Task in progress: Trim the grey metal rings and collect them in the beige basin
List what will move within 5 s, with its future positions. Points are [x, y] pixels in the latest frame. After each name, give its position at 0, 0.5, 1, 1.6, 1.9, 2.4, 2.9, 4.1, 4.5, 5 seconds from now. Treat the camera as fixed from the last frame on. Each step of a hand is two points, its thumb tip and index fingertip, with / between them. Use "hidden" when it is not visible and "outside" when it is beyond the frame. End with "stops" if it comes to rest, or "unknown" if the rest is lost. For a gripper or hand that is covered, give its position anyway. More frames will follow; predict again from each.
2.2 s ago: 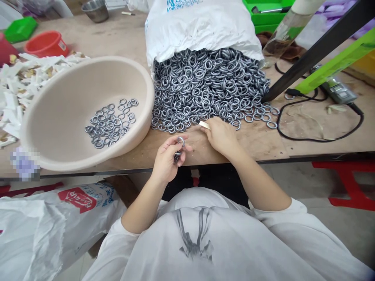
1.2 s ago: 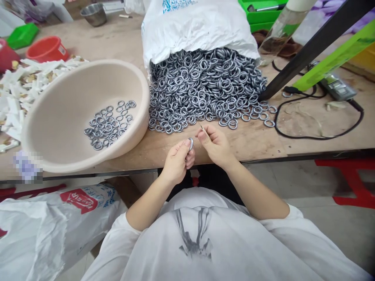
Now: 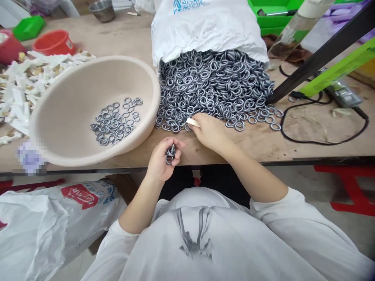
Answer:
small white-handled trimming knife: [192, 122] [206, 136] [199, 142] [193, 152] [198, 126] [201, 124] [210, 136] [191, 130] [205, 132] [209, 137]
bunch of grey metal rings: [170, 155] [192, 155] [189, 158] [186, 161] [181, 160] [173, 158] [193, 155] [178, 161] [178, 155] [194, 158]
grey metal ring: [189, 127] [196, 142] [193, 145] [191, 146] [187, 156] [173, 144] hidden hidden hidden hidden
grey metal ring: hidden hidden hidden hidden hidden hidden [196, 140] [181, 150] [180, 143] hidden
left hand: [176, 140]/[177, 143] [192, 135]/[197, 149] [195, 136]/[191, 152] [194, 138]/[187, 153] [188, 145]/[184, 160] [181, 143]/[171, 149] [196, 134]/[193, 143] [183, 142]/[177, 152] [182, 136]/[179, 144] [200, 136]/[198, 143]
right hand: [192, 125]/[192, 128] [195, 139]/[197, 143] [198, 144]/[199, 150] [189, 156]/[200, 161] [190, 130]/[196, 136] [197, 128]/[198, 131] [198, 138]/[198, 138] [192, 132]/[194, 131] [196, 134]/[197, 139] [201, 139]/[200, 144]

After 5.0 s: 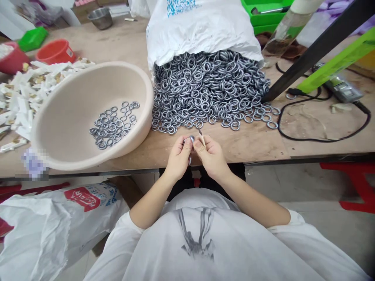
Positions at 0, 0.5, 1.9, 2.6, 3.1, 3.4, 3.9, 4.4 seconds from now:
small white-handled trimming knife: [202, 138] [204, 134] [201, 136] [225, 131] [214, 138] [208, 135] [198, 152] [198, 126]
bunch of grey metal rings: [189, 159] [185, 148] hidden hidden hidden hidden hidden hidden
grey metal ring: hidden hidden hidden [206, 140] [200, 141] [194, 146] [193, 147] [182, 150]
left hand: [193, 137]/[193, 144] [195, 142]/[193, 149] [116, 117]/[113, 129] [206, 143]/[206, 144] [203, 142]/[201, 154] [198, 144]/[193, 160] [193, 148]/[188, 162] [186, 149]/[190, 144]
right hand: [193, 140]/[194, 145] [200, 139]/[200, 144] [205, 137]/[201, 132] [217, 133]/[215, 130] [202, 142]/[200, 137] [203, 140]/[199, 145] [193, 157]/[204, 163] [196, 129]/[200, 125]

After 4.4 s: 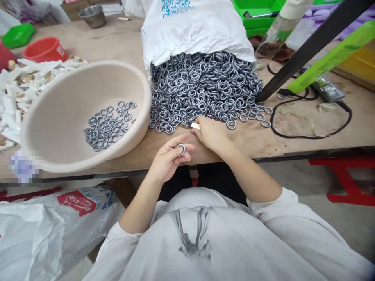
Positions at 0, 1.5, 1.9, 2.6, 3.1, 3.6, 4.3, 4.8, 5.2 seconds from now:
small white-handled trimming knife: [195, 126] [199, 143] [203, 140] [192, 149] [194, 142] [189, 125] [195, 137] [187, 145] [190, 138]
grey metal ring: hidden [190, 140] [194, 144] [189, 142] [188, 144] [165, 146] hidden hidden hidden
left hand: [185, 148]/[188, 143] [193, 138]/[192, 148] [193, 138]/[191, 151] [192, 136]/[186, 151] [189, 141]/[186, 153] [168, 137]/[171, 137] [190, 137]/[190, 148] [186, 134]/[184, 148] [189, 138]/[185, 152]
right hand: [194, 129]/[197, 125] [191, 150]/[187, 138] [193, 146]/[192, 140] [190, 152]/[197, 157] [183, 146]/[185, 144] [190, 126]/[191, 127] [186, 140]/[186, 136] [186, 148]/[192, 152] [191, 137]/[198, 146]

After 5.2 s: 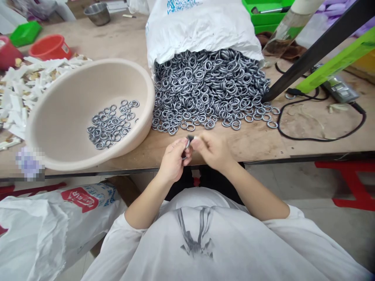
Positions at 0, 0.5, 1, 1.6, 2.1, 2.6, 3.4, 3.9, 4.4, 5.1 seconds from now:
small white-handled trimming knife: [193, 138] [185, 125] [190, 126] [199, 135] [188, 150] [200, 127] [199, 134] [197, 140] [195, 150] [207, 127]
grey metal ring: [187, 143] [171, 145] hidden hidden hidden hidden hidden hidden hidden hidden
bunch of grey metal rings: [183, 155] [167, 151] [167, 151] [183, 156] [182, 158] [184, 161] [185, 150] [188, 155] [186, 156] [195, 172]
grey metal ring: hidden hidden hidden hidden hidden hidden [188, 138] [188, 140] [189, 142] [203, 160]
left hand: [192, 138]/[187, 152] [170, 139]/[173, 136] [173, 136]/[171, 137] [187, 137]/[186, 149] [186, 137]/[183, 149] [189, 141]/[186, 155] [187, 133]/[189, 141] [193, 139]/[189, 148] [192, 138]/[186, 152] [202, 150]/[197, 165]
right hand: [194, 137]/[201, 146] [189, 126]/[188, 126] [186, 128]/[186, 131] [189, 140]/[188, 140] [184, 153]/[195, 156] [195, 129]/[200, 136] [190, 132]/[192, 140] [188, 143]/[185, 136] [193, 153]/[199, 155] [203, 130]/[208, 142]

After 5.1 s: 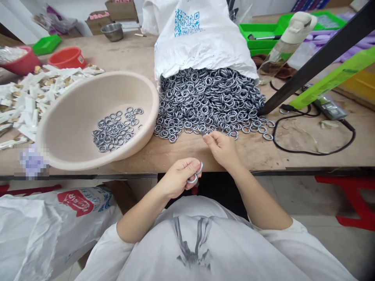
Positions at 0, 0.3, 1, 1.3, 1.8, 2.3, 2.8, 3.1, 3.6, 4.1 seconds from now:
small white-handled trimming knife: [206, 136] [210, 134] [219, 134] [215, 138] [210, 143] [206, 147] [198, 154] [205, 140] [199, 133] [204, 145]
bunch of grey metal rings: [193, 178] [113, 115] hidden hidden hidden hidden hidden hidden hidden hidden
grey metal ring: hidden hidden [211, 140] [198, 147] [198, 147] [199, 145] [195, 145] [197, 151] [180, 149] hidden
left hand: [200, 157]/[195, 172] [109, 115]/[113, 101] [198, 148]/[201, 141] [196, 147]/[194, 149] [197, 149]/[198, 149] [202, 142]/[199, 154] [198, 140]/[192, 151] [200, 145]/[194, 159] [181, 144]/[183, 142] [198, 145]/[195, 159]
right hand: [202, 138]/[207, 150] [205, 137]/[208, 133] [212, 136]/[211, 137] [210, 139]/[210, 143] [204, 145]/[208, 153] [198, 147]/[198, 144] [194, 158]/[203, 163] [205, 140]/[208, 152] [199, 135]/[200, 137] [193, 150]/[199, 146]

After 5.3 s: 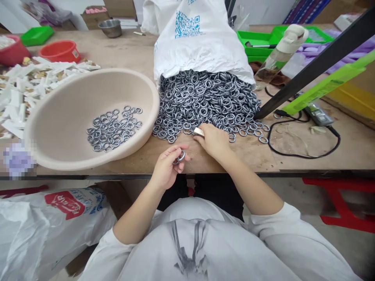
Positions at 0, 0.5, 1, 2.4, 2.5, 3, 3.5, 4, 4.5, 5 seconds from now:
small white-handled trimming knife: [199, 132] [207, 143] [204, 152] [212, 136] [214, 138] [219, 139] [214, 143] [201, 149] [198, 155] [197, 141]
grey metal ring: hidden [193, 147] [197, 151] [182, 147] [181, 146] hidden hidden hidden hidden hidden
bunch of grey metal rings: [177, 160] hidden hidden [177, 158] [175, 157] [183, 160] [187, 162] [190, 164] stops
grey metal ring: hidden hidden hidden hidden hidden hidden [203, 145] [195, 148] [194, 150] [194, 157]
left hand: [184, 148]/[187, 147] [191, 147]/[189, 149] [197, 149]/[196, 157] [182, 144]/[184, 146] [179, 141]/[182, 146] [192, 144]/[187, 154] [202, 146]/[200, 149] [195, 144]/[191, 157] [196, 143]/[191, 155] [196, 146]/[190, 160]
right hand: [195, 137]/[198, 132] [196, 140]/[199, 150] [194, 158]/[191, 152] [209, 139]/[213, 137] [210, 140]/[213, 137] [214, 142]/[217, 138] [202, 143]/[204, 144] [192, 151]/[191, 146] [195, 158]/[205, 167] [195, 142]/[199, 154]

